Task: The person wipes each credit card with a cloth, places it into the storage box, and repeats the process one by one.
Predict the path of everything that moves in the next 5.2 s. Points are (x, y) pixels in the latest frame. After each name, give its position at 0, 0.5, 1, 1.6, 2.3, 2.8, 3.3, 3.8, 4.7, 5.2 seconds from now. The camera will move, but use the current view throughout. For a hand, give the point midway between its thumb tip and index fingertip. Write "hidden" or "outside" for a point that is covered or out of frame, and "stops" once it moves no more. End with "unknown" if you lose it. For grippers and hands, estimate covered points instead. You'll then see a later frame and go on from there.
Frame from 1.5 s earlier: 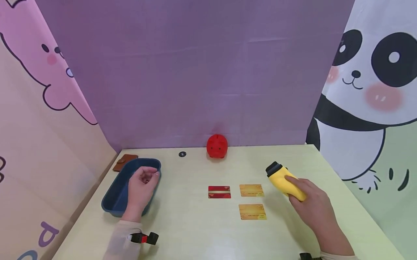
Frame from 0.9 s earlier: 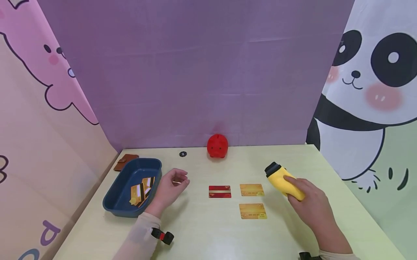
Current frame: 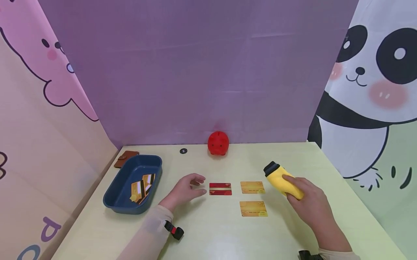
yellow handheld cleaner with black cap: (281, 180) (280, 180) (280, 180) (280, 181) (279, 181) (279, 182) (275, 182) (268, 184) (256, 182) (244, 184)
right hand: (291, 183) (290, 183) (290, 184) (290, 184) (289, 185) (289, 185) (285, 185) (279, 187) (267, 185) (256, 187)

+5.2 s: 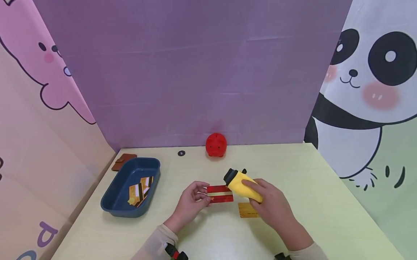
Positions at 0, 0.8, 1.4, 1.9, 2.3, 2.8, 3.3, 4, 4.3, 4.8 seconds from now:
yellow handheld cleaner with black cap: (242, 185) (235, 193) (235, 194) (238, 193) (241, 192) (249, 188) stops
right hand: (254, 188) (246, 196) (247, 197) (250, 197) (254, 195) (260, 191) stops

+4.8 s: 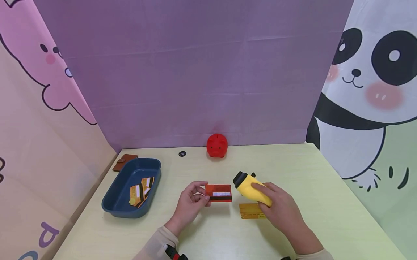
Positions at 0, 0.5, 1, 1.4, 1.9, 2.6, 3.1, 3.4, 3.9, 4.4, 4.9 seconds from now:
yellow handheld cleaner with black cap: (251, 188) (250, 188) (243, 193) (243, 193) (237, 197) (243, 194) (238, 196) (241, 195) (253, 188) (259, 186) (268, 183)
red credit card: (218, 194) (220, 193) (223, 197) (224, 198) (222, 201) (223, 197) (222, 198) (223, 197) (221, 192) (210, 183) (185, 170)
left hand: (217, 188) (218, 189) (221, 192) (223, 192) (223, 193) (221, 192) (222, 192) (221, 192) (218, 189) (206, 181) (183, 172)
right hand: (262, 191) (261, 192) (255, 196) (256, 196) (251, 200) (256, 198) (251, 200) (255, 198) (264, 191) (270, 188) (279, 185)

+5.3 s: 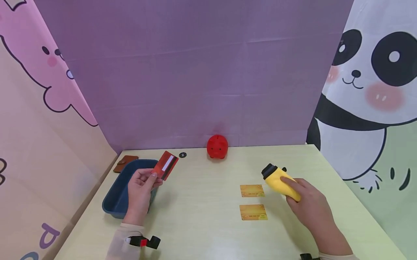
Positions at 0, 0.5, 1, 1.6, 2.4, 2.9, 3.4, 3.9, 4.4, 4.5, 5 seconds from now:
yellow handheld cleaner with black cap: (280, 182) (283, 182) (282, 183) (280, 184) (282, 183) (286, 182) (291, 182) stops
red credit card: (166, 165) (140, 166) (136, 172) (140, 187) (142, 191) stops
left hand: (165, 170) (143, 170) (139, 174) (144, 177) (145, 171) (159, 168) (183, 171) (208, 178) (227, 189) (230, 192) (240, 198)
right hand: (290, 185) (293, 185) (291, 186) (290, 187) (292, 186) (295, 185) (300, 185) stops

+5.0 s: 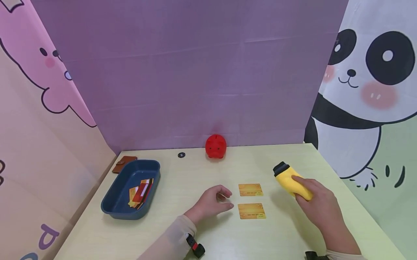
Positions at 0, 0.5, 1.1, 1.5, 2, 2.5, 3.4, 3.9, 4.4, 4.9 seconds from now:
gold credit card: (251, 211) (251, 211) (251, 211) (251, 211) (251, 211) (251, 211) (250, 213) (250, 212) (247, 207) (242, 202)
left hand: (239, 197) (247, 204) (248, 207) (249, 207) (248, 209) (248, 207) (247, 209) (246, 207) (243, 199) (240, 195)

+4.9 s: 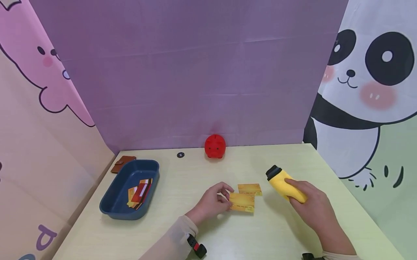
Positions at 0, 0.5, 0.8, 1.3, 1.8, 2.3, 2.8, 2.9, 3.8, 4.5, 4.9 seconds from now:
yellow handheld cleaner with black cap: (284, 183) (277, 185) (274, 186) (267, 186) (257, 183) (246, 189) (239, 195) (237, 196) (244, 193) (243, 194) (239, 196)
gold credit card: (242, 202) (232, 201) (228, 202) (224, 200) (224, 199) (226, 201) (224, 202) (223, 202) (225, 199) (226, 201) (225, 204)
left hand: (239, 196) (230, 195) (226, 196) (222, 195) (221, 194) (223, 196) (224, 196) (224, 196) (223, 195) (225, 197) (226, 198)
right hand: (293, 187) (286, 188) (283, 188) (277, 189) (267, 186) (257, 192) (252, 197) (251, 198) (252, 197) (250, 198) (247, 200)

